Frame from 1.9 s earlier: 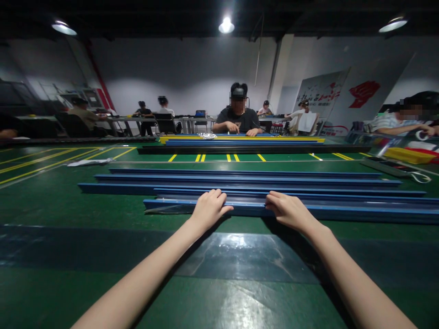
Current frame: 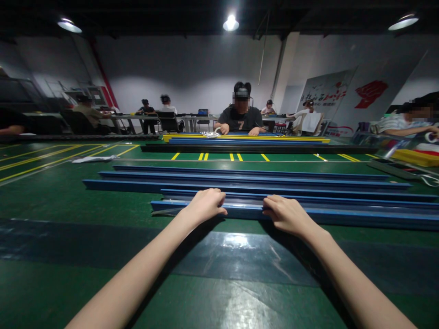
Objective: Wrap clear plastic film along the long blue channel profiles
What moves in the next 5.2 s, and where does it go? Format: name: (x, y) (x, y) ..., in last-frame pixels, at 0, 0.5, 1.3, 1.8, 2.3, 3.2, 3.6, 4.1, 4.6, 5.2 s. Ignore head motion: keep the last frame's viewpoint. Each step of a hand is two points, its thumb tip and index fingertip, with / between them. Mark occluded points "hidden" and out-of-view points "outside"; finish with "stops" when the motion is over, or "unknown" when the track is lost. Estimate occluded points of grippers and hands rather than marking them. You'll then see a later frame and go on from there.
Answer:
long blue channel profile with clear film: (309, 212) (311, 213) (310, 213) (310, 213) (311, 213) (310, 214) (309, 213) (308, 212) (301, 211) (290, 210)
left hand: (225, 213)/(220, 207) (221, 213)/(216, 206) (222, 214)/(214, 206) (222, 214)/(214, 207) (222, 213)/(214, 208) (223, 213)/(219, 206) (222, 213)/(220, 204) (222, 212)/(218, 203) (215, 212)/(214, 203) (199, 209)/(194, 207)
right hand: (267, 210)/(268, 212) (266, 210)/(271, 210) (265, 210)/(271, 211) (265, 210)/(270, 211) (264, 211)/(269, 213) (263, 212)/(267, 214) (264, 212)/(261, 209) (258, 214)/(254, 209) (241, 211)/(243, 211) (221, 210)/(225, 209)

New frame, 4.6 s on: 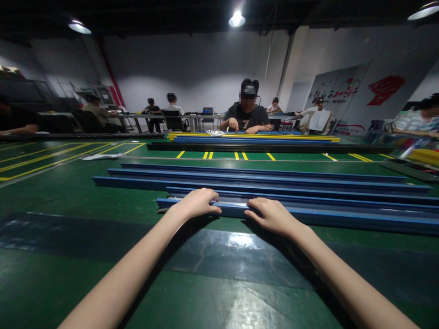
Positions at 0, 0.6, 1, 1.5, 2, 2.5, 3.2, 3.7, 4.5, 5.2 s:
long blue channel profile with clear film: (310, 213) (298, 211) (297, 212) (296, 213) (293, 213) (285, 212) (289, 214) (289, 215) (307, 214) (325, 216)
left hand: (220, 211)/(219, 202) (204, 208)/(199, 206) (202, 209)/(199, 205) (204, 210)/(198, 206) (198, 211)/(194, 207) (198, 211)/(193, 208) (196, 211)/(189, 207) (196, 211)/(189, 206) (215, 215)/(206, 208) (254, 217)/(243, 213)
right hand: (247, 211)/(249, 211) (226, 209)/(230, 209) (228, 208)/(233, 210) (229, 209)/(234, 211) (222, 211)/(226, 211) (213, 210)/(220, 211) (223, 213)/(228, 212) (222, 213)/(227, 212) (235, 215)/(233, 210) (271, 215)/(272, 216)

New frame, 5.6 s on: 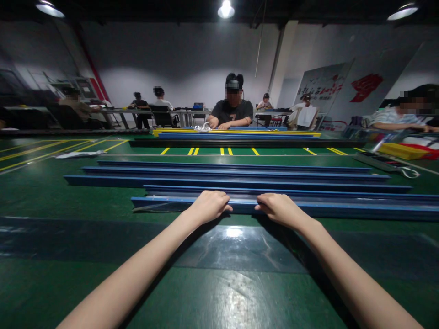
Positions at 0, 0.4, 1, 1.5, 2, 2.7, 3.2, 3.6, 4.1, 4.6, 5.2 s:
long blue channel profile with clear film: (288, 206) (280, 204) (267, 203) (255, 203) (237, 201) (229, 200) (223, 200) (213, 197) (200, 196) (184, 194) (183, 195)
left hand: (232, 209)/(224, 207) (221, 207)/(212, 207) (199, 205)/(197, 203) (210, 203)/(212, 201) (181, 200)/(186, 200) (216, 201)/(217, 199) (196, 200)/(198, 200) (226, 201)/(227, 198) (217, 198)/(217, 196) (200, 195)/(199, 195) (206, 198)/(199, 197)
right hand: (257, 205)/(262, 210) (245, 206)/(251, 209) (241, 202)/(247, 205) (227, 205)/(234, 205) (251, 203)/(258, 203) (238, 204)/(243, 201) (258, 203)/(267, 202) (244, 200)/(251, 200) (260, 201)/(267, 198) (251, 200)/(254, 196) (268, 199)/(276, 197)

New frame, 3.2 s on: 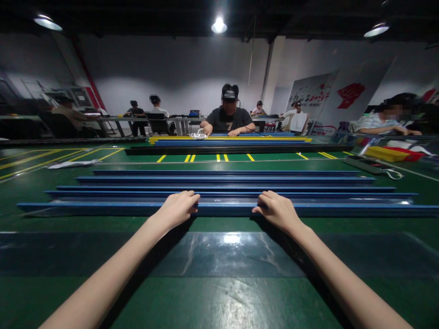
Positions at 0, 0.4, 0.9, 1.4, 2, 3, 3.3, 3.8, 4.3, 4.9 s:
long blue channel profile with clear film: (219, 206) (210, 203) (197, 203) (182, 202) (182, 203) (204, 200) (204, 194) (208, 185) (209, 183) (214, 182)
left hand: (192, 208)/(195, 207) (223, 208)/(224, 204) (213, 204)/(214, 203) (196, 202)/(195, 202) (202, 205)/(196, 204) (201, 188)/(200, 188) (200, 184)/(200, 185) (198, 176)/(197, 178) (199, 176)/(196, 177) (203, 173)/(200, 177)
right hand: (254, 208)/(262, 207) (240, 206)/(247, 205) (255, 206)/(262, 203) (247, 205)/(249, 201) (263, 204)/(271, 202) (253, 189)/(258, 191) (251, 184)/(256, 188) (245, 177)/(249, 180) (243, 176)/(248, 179) (248, 173)/(249, 176)

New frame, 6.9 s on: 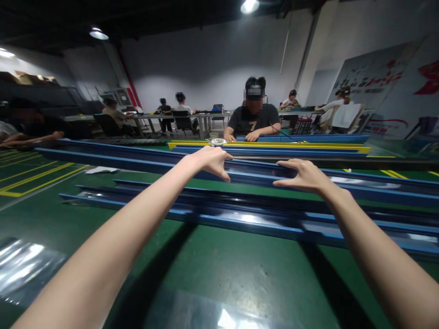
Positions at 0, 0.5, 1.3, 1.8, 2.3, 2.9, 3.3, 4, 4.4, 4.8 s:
long blue channel profile: (250, 173) (245, 212) (229, 228) (226, 230) (226, 229) (223, 228) (209, 229) (191, 226) (184, 226) (181, 227)
left hand: (229, 183)/(231, 161) (214, 242)/(222, 204) (196, 259)/(209, 222) (195, 258)/(206, 221) (284, 263)/(277, 244) (293, 258)/(280, 246) (271, 253)/(263, 241) (230, 244)/(230, 233) (251, 246)/(245, 243) (261, 250)/(255, 246)
right hand: (275, 183)/(276, 163) (279, 245)/(277, 210) (251, 271)/(255, 235) (245, 271)/(252, 234) (314, 249)/(312, 246) (323, 254)/(319, 252) (316, 279)/(315, 250) (305, 286)/(310, 250) (275, 282)/(286, 248) (281, 287)/(285, 245)

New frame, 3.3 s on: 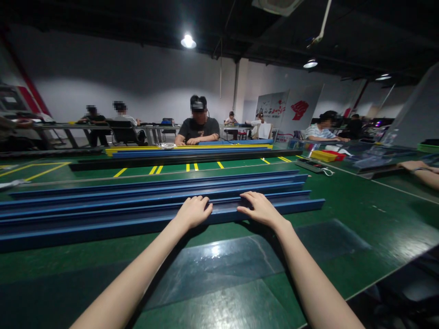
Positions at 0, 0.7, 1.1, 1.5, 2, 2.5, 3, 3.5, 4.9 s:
long blue channel profile: (165, 222) (143, 224) (133, 226) (129, 227) (126, 225) (121, 226) (119, 227) stops
long clear plastic film strip: (192, 270) (192, 270) (192, 270) (192, 270) (192, 270) (192, 270) (192, 270) (186, 274) (184, 264)
left hand: (212, 204)/(208, 203) (181, 209)/(182, 206) (197, 203)/(194, 207) (205, 205)/(202, 208) (182, 206)/(183, 207) (175, 206)/(176, 207) (207, 197)/(207, 196) (209, 248)/(208, 240) (208, 232)/(209, 232)
right hand: (238, 209)/(239, 196) (234, 217)/(237, 199) (215, 220)/(223, 202) (218, 220)/(222, 199) (232, 216)/(235, 196) (234, 215)/(238, 198) (235, 217)/(239, 200) (235, 218)/(239, 200) (237, 205)/(237, 198)

